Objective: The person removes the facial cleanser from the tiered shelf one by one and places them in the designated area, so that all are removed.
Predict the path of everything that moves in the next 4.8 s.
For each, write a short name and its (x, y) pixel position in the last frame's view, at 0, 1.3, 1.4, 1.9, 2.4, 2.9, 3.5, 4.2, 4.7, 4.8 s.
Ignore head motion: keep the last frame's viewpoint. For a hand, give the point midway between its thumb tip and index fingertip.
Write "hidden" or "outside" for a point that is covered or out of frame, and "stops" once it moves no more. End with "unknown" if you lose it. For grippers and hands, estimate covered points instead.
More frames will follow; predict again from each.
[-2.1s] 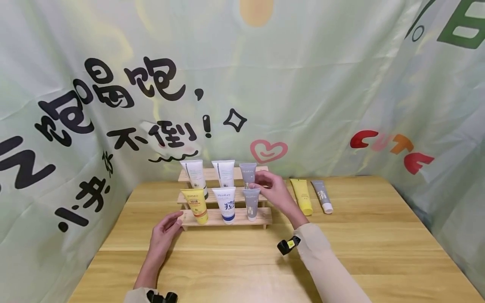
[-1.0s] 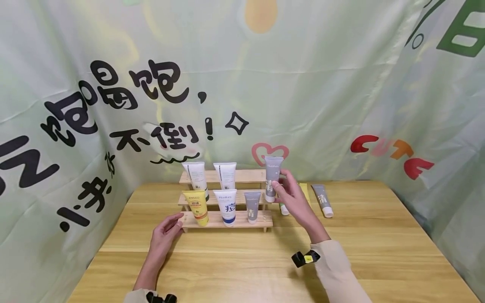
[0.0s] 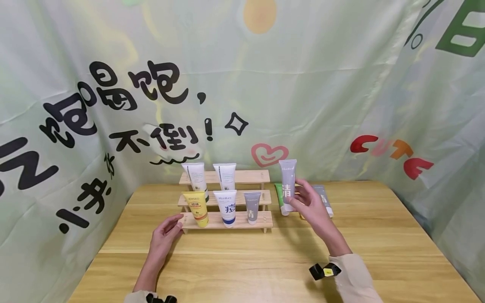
gray cleanser tube: (288, 183) (314, 182) (315, 182) (329, 181) (337, 187) (340, 192) (339, 196) stops
right hand: (293, 189) (324, 187) (326, 187) (340, 186) (347, 191) (352, 198) (349, 203) (351, 203) (354, 201) (355, 198)

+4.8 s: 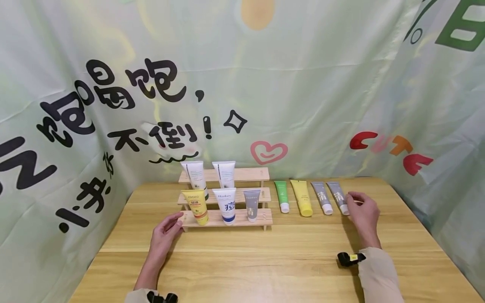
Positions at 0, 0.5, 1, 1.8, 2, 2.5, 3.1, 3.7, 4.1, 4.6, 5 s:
white tube with green cap: (226, 177) (226, 177) (226, 177) (226, 177) (226, 177) (226, 177) (226, 177) (226, 177) (225, 176) (229, 175) (240, 163)
right hand: (355, 195) (342, 193) (324, 188) (288, 192) (284, 193) (273, 188) (253, 177) (239, 174) (232, 176) (232, 175) (245, 157)

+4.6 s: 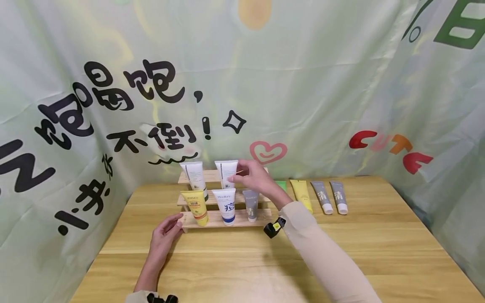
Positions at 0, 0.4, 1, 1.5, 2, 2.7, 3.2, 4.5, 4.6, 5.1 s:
white tube with green cap: (228, 176) (239, 163) (266, 157) (278, 170) (292, 185) (305, 190) (326, 184) (366, 190) (366, 191) (361, 197)
right hand: (232, 176) (244, 157) (272, 149) (285, 160) (297, 171) (312, 180) (336, 179) (374, 190) (374, 192) (372, 197)

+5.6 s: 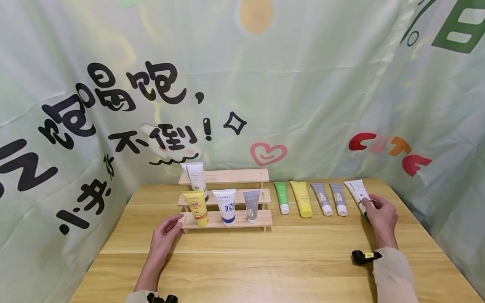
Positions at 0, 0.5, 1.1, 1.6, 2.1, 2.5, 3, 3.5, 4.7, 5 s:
right hand: (373, 198) (379, 191) (349, 184) (318, 184) (301, 182) (277, 176) (246, 171) (218, 170) (200, 175) (201, 175)

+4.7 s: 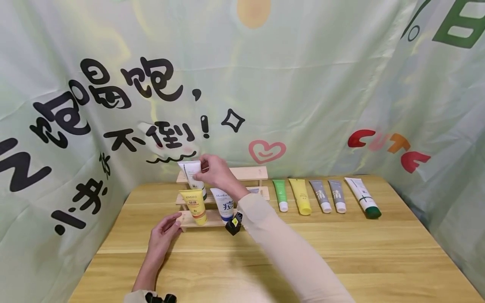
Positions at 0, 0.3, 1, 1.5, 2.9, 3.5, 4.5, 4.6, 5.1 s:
white tube with green cap: (194, 177) (194, 177) (207, 148) (232, 151) (289, 195) (289, 214) (288, 242) stops
right hand: (198, 174) (199, 173) (213, 142) (240, 138) (293, 174) (296, 198) (292, 226) stops

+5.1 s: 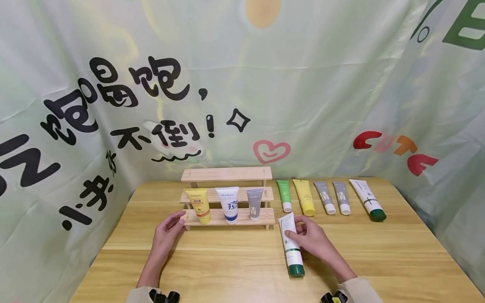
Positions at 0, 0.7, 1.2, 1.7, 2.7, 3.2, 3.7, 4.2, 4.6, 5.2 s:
gray cleanser tube: (255, 203) (255, 203) (255, 203) (255, 203) (255, 203) (254, 204) (255, 205) (257, 205) (261, 205) (270, 207)
right hand: (293, 229) (299, 225) (300, 221) (291, 211) (268, 202) (259, 197) (260, 199) (261, 202) (265, 199) (275, 198)

